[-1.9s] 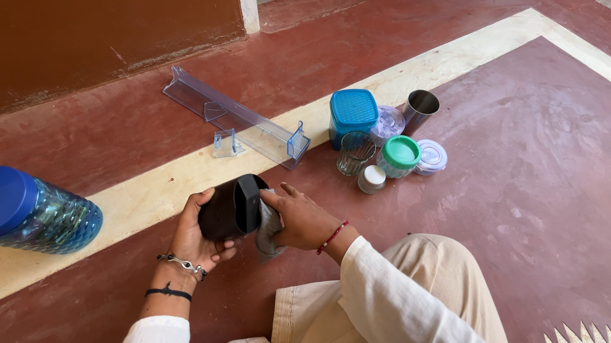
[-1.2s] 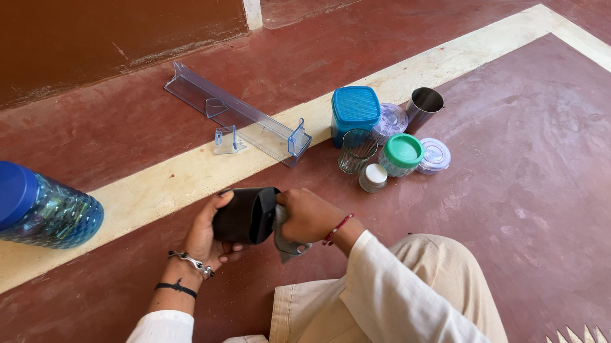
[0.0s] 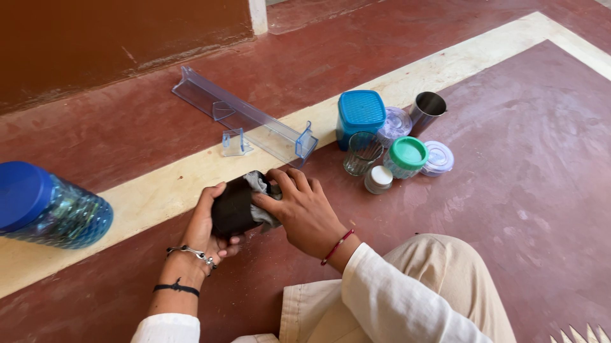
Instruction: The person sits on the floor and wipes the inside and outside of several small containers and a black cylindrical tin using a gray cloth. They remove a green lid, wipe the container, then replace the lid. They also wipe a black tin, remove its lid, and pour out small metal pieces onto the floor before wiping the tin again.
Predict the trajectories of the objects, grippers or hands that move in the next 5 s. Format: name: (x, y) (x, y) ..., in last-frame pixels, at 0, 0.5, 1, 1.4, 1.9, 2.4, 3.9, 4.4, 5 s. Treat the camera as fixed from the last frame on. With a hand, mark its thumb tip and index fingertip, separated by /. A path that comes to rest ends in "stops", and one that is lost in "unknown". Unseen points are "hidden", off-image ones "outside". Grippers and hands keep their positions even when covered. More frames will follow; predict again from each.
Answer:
black cylindrical tin: (236, 205) (233, 200) (245, 203) (226, 194) (246, 176) (231, 187) (193, 223) (186, 203) (168, 187)
gray cloth: (262, 202) (260, 211) (272, 220) (271, 200) (239, 186) (261, 218) (264, 211) (266, 199) (225, 212)
round black-rimmed tin lid: hidden (209, 204) hidden hidden hidden (222, 187) (165, 218) (160, 217) (151, 197)
left hand: (221, 182)/(244, 203) (215, 177)/(234, 199) (233, 181)/(246, 206) (211, 173)/(229, 193) (210, 153)/(238, 173) (248, 178)/(237, 166) (171, 200)/(189, 189) (156, 198)/(175, 197) (180, 176)/(132, 174)
right hand: (290, 219)/(255, 196) (273, 238)/(243, 211) (273, 239)/(247, 209) (267, 215)/(263, 200) (243, 212)/(235, 180) (263, 168)/(267, 168) (246, 172)/(230, 179) (232, 196)/(216, 207) (198, 197)/(186, 205)

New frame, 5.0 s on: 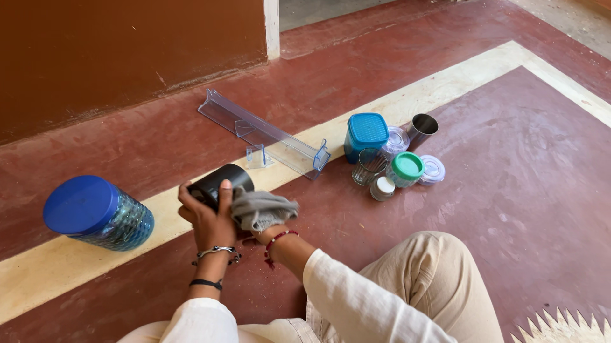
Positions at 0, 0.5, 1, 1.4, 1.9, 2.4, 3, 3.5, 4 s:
black cylindrical tin: (221, 189) (234, 196) (247, 204) (245, 205) (215, 206) (251, 218) (251, 213) (256, 213) (256, 213)
gray cloth: (262, 210) (217, 223) (238, 204) (241, 206) (241, 213) (279, 253) (271, 248) (289, 253) (289, 258)
round black-rimmed tin lid: (202, 198) (208, 197) (214, 195) (221, 197) (203, 203) (245, 217) (236, 206) (220, 224) (217, 257)
left hand: (228, 181)/(184, 180) (195, 185)/(226, 183) (222, 187)/(228, 185) (225, 194)/(227, 190) (230, 199)/(198, 187) (264, 236)/(250, 196) (249, 200)/(230, 196) (204, 208)/(217, 211) (207, 249)/(209, 250)
right hand: (241, 197)/(229, 204) (205, 196)/(206, 181) (234, 169)/(249, 165) (234, 165)/(242, 175) (243, 221)/(239, 195) (270, 233)/(262, 206) (271, 231)/(266, 200) (284, 230)/(276, 228) (272, 260)/(267, 244)

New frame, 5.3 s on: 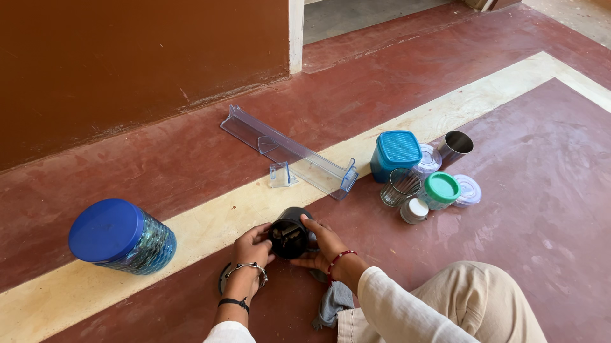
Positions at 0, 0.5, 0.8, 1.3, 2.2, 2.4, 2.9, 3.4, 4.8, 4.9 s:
black cylindrical tin: (291, 232) (282, 221) (280, 229) (294, 225) (302, 234) (297, 240) (291, 243) (288, 250) (255, 232) (257, 233)
gray cloth: (333, 301) (333, 301) (333, 301) (333, 301) (333, 301) (333, 301) (330, 278) (294, 248) (301, 224) (310, 219)
left hand: (270, 241)/(272, 224) (256, 219)/(262, 227) (252, 220)/(257, 231) (252, 220)/(259, 233) (271, 219)/(286, 225) (270, 225)/(286, 227) (261, 228)/(276, 231) (268, 229)/(269, 235) (222, 221)/(242, 217) (221, 225)/(240, 218)
right hand: (303, 216)/(306, 221) (275, 230)/(303, 211) (277, 251)/(299, 227) (291, 246)/(316, 227) (318, 208)/(301, 235) (319, 214)/(309, 231) (333, 261)/(329, 244) (284, 301)/(288, 252) (314, 205)/(307, 207) (324, 199)/(314, 204)

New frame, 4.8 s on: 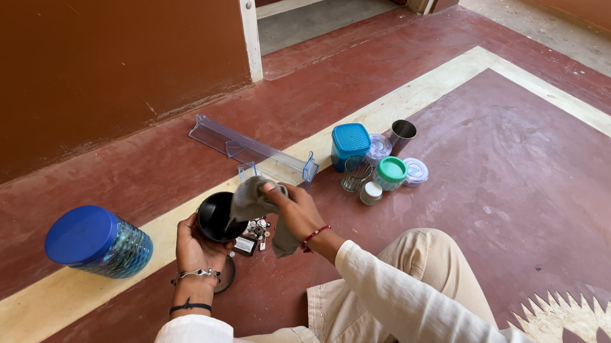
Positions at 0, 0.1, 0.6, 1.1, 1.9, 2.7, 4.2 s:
gray cloth: (260, 205) (268, 201) (248, 223) (242, 215) (230, 225) (222, 206) (227, 195)
left hand: (190, 213)/(209, 208) (190, 217)/(208, 210) (195, 215)/(217, 206) (215, 211)/(221, 218) (198, 210)/(214, 209) (193, 207)/(213, 208) (199, 214)/(217, 209)
right hand: (271, 188)/(267, 193) (279, 182)/(274, 190) (242, 204)/(242, 192) (252, 236)/(248, 228) (235, 256)/(217, 222) (229, 246)/(227, 231) (234, 244)/(217, 199)

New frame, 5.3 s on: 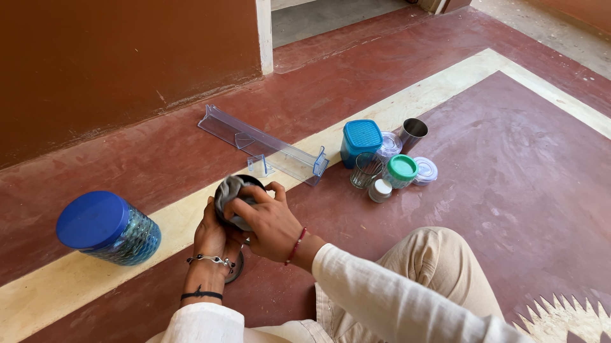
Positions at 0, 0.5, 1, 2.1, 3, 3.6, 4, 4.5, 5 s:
black cylindrical tin: (237, 202) (234, 205) (225, 207) (175, 211) (203, 207) (223, 204) (225, 206) (245, 206) (264, 207)
gray cloth: (232, 197) (237, 183) (244, 206) (274, 198) (211, 208) (232, 224) (255, 223) (253, 230) (277, 190)
left hand: (212, 195)/(233, 198) (207, 199)/(229, 202) (199, 199)/(216, 201) (136, 219)/(148, 205) (170, 201)/(183, 193) (198, 203)/(204, 205) (201, 202)/(207, 209) (229, 204)/(240, 203) (241, 199)/(247, 208)
right hand: (245, 234)/(230, 214) (252, 224)/(227, 196) (264, 225)/(249, 210) (284, 192)/(277, 180) (240, 233)/(197, 221) (235, 246)/(224, 217) (258, 241)/(252, 219) (253, 220)/(229, 198) (286, 210)/(288, 208)

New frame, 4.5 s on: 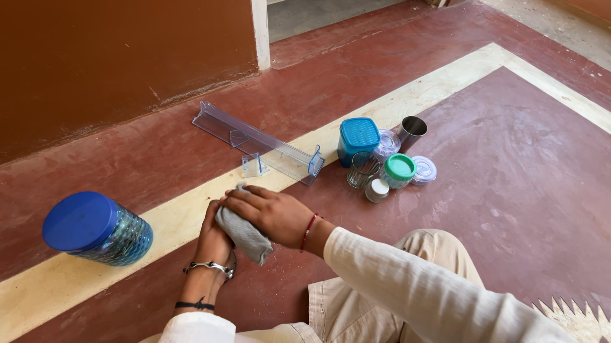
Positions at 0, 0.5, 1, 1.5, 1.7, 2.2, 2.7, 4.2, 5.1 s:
black cylindrical tin: (235, 208) (255, 209) (261, 210) (299, 213) (318, 202) (323, 205) (325, 215) stops
gray cloth: (244, 232) (272, 190) (285, 243) (328, 201) (339, 195) (339, 194) (349, 194) (249, 217) (250, 206)
small flat rectangular packet: (246, 235) (246, 235) (246, 235) (246, 235) (246, 235) (246, 235) (246, 235) (261, 205) (247, 227)
left hand: (223, 204)/(234, 203) (235, 199)/(241, 208) (219, 207)/(236, 199) (262, 201)/(270, 206) (282, 201)/(274, 203) (288, 214)/(298, 218) (288, 226)/(289, 228) (235, 220)/(244, 214) (241, 230)/(251, 225)
right hand: (246, 221)/(221, 199) (281, 209)/(283, 208) (281, 237)/(279, 238) (326, 201)/(317, 198) (338, 196)/(331, 193) (334, 197)/(328, 194) (344, 203)/(353, 205) (270, 247)/(250, 219) (273, 242)/(261, 212)

